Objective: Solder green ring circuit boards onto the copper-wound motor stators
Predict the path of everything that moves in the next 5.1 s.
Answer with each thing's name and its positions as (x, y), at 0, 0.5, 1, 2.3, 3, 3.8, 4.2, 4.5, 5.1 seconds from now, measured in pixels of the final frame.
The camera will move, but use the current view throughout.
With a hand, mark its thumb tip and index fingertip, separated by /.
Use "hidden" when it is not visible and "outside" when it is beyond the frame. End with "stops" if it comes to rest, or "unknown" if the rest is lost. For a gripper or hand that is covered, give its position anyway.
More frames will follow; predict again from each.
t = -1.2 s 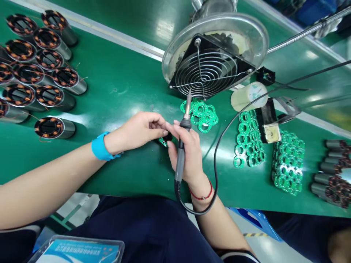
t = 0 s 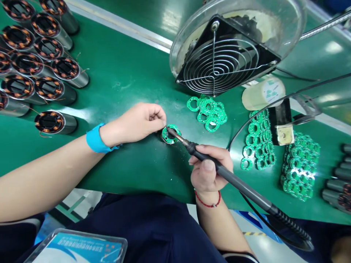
soldering iron: (222, 170) (182, 145) (184, 146) (189, 145) (194, 147) (211, 164) (224, 178) (209, 153) (204, 148)
motor stator with green ring board: (169, 134) (169, 135) (171, 138) (174, 136) (176, 137) stops
left hand: (162, 123)/(162, 126) (161, 125)/(162, 126) (169, 130)/(168, 132) (167, 128)/(166, 128) (161, 134)/(170, 132) (166, 130)/(166, 133) (165, 129)/(164, 132) (163, 129)/(164, 133) (179, 137)/(182, 138)
right hand: (206, 161)/(196, 149) (170, 144)/(166, 122) (166, 146)/(167, 127) (176, 144)/(176, 121) (175, 146)/(185, 123) (195, 157)/(198, 137) (208, 168)/(195, 152) (192, 147)/(203, 127) (176, 149)/(195, 129)

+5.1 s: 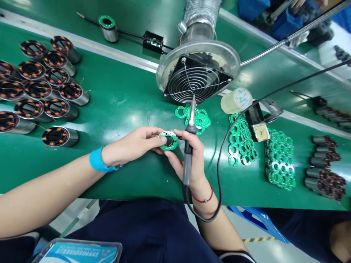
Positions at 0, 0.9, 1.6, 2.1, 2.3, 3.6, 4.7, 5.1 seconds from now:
soldering iron: (189, 146) (199, 154) (201, 153) (198, 150) (202, 154) (186, 156) (234, 149) (237, 150)
motor stator with green ring board: (167, 140) (169, 134) (168, 148) (167, 137) (168, 146) (164, 155) (146, 48) (132, 40)
left hand: (169, 140)/(173, 141) (166, 141)/(171, 120) (175, 146)/(172, 153) (164, 141)/(169, 124) (172, 146)/(168, 133) (172, 152)/(171, 149) (150, 39)/(143, 39) (66, 49)/(71, 59)
right hand: (167, 150)/(179, 131) (178, 144)/(184, 134) (183, 149)/(191, 137) (180, 144)/(185, 132) (183, 147)/(192, 133) (161, 169)/(172, 142) (220, 143)/(224, 137) (224, 145)/(231, 135)

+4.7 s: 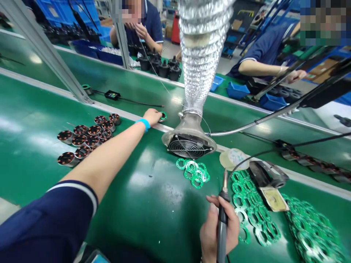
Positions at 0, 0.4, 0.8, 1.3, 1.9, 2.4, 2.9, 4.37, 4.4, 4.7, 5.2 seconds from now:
soldering iron: (223, 216) (222, 216) (210, 221) (205, 188) (175, 197) (176, 207) (178, 194) (203, 222) stops
motor stator with green ring board: (162, 117) (154, 114) (154, 114) (154, 114) (154, 114) (154, 114) (154, 114) hidden hidden hidden hidden
copper-wound motor stator: (67, 159) (67, 159) (101, 178) (137, 182) (148, 190) (150, 201) (154, 191) (158, 181) (158, 181) (159, 182) (161, 182)
green ring circuit board: hidden hidden hidden (200, 181) (172, 190) (175, 186) stops
left hand: (164, 114)/(160, 113) (117, 126)/(117, 129) (100, 183)/(105, 181) (140, 189)/(141, 173) (143, 190)/(154, 188) (151, 209)/(155, 197) (154, 194)/(163, 186) (161, 186)/(163, 174) (160, 186)/(163, 174) (162, 188)/(164, 175) (164, 188)/(166, 176)
right hand: (210, 205)/(213, 199) (210, 208)/(216, 198) (194, 203)/(201, 194) (192, 188)/(203, 178) (165, 198)/(164, 185) (166, 201)/(164, 190) (172, 194)/(169, 182) (190, 207)/(190, 203) (190, 207)/(190, 203) stops

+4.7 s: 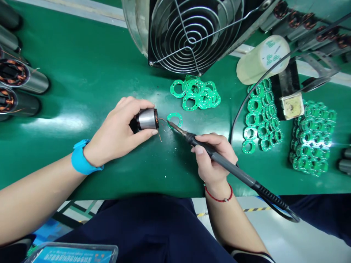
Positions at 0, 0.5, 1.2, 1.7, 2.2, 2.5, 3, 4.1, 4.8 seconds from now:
soldering iron: (217, 157) (219, 156) (195, 141) (197, 144) (217, 137) (185, 129) (176, 140) (213, 173) (171, 133)
copper-wound motor stator: (146, 120) (149, 120) (151, 121) (150, 122) (159, 142) (146, 129) (151, 135) (154, 133) (154, 133)
green ring circuit board: (174, 121) (174, 121) (175, 120) (175, 121) (178, 123) (158, 132) (157, 133) (158, 132) (160, 132)
left hand: (155, 128)/(154, 111) (158, 129)/(158, 112) (159, 128)/(160, 113) (159, 130)/(157, 115) (159, 153)/(164, 131) (141, 135)/(152, 115) (149, 124)/(147, 127) (143, 124)/(143, 128) (138, 130)/(144, 125)
right hand: (195, 144)/(195, 139) (197, 143)/(195, 138) (180, 143)/(175, 130) (182, 142)/(180, 128) (184, 130)/(200, 110) (157, 136)/(161, 113) (161, 136)/(155, 117) (200, 165)/(178, 148) (153, 139)/(151, 118)

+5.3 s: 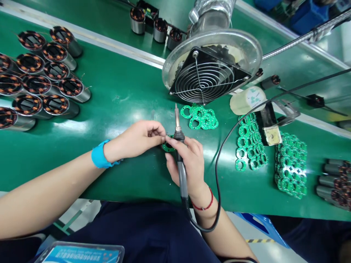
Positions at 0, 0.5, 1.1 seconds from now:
soldering iron: (180, 155) (216, 179) (177, 149)
left hand: (167, 138)/(163, 141) (160, 138)/(160, 141) (159, 140)/(159, 142)
right hand: (168, 151)/(165, 139) (200, 170)/(189, 158) (169, 151)/(166, 132)

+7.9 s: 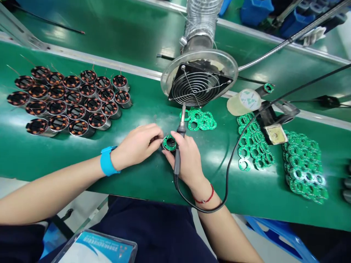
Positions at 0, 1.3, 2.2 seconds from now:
soldering iron: (179, 145) hidden (192, 157)
copper-wound motor stator: (169, 144) (169, 143) (165, 151)
green ring circuit board: (170, 142) (170, 142) (166, 150)
left hand: (160, 138)/(159, 143) (159, 140)/(159, 143) (170, 148)/(177, 147)

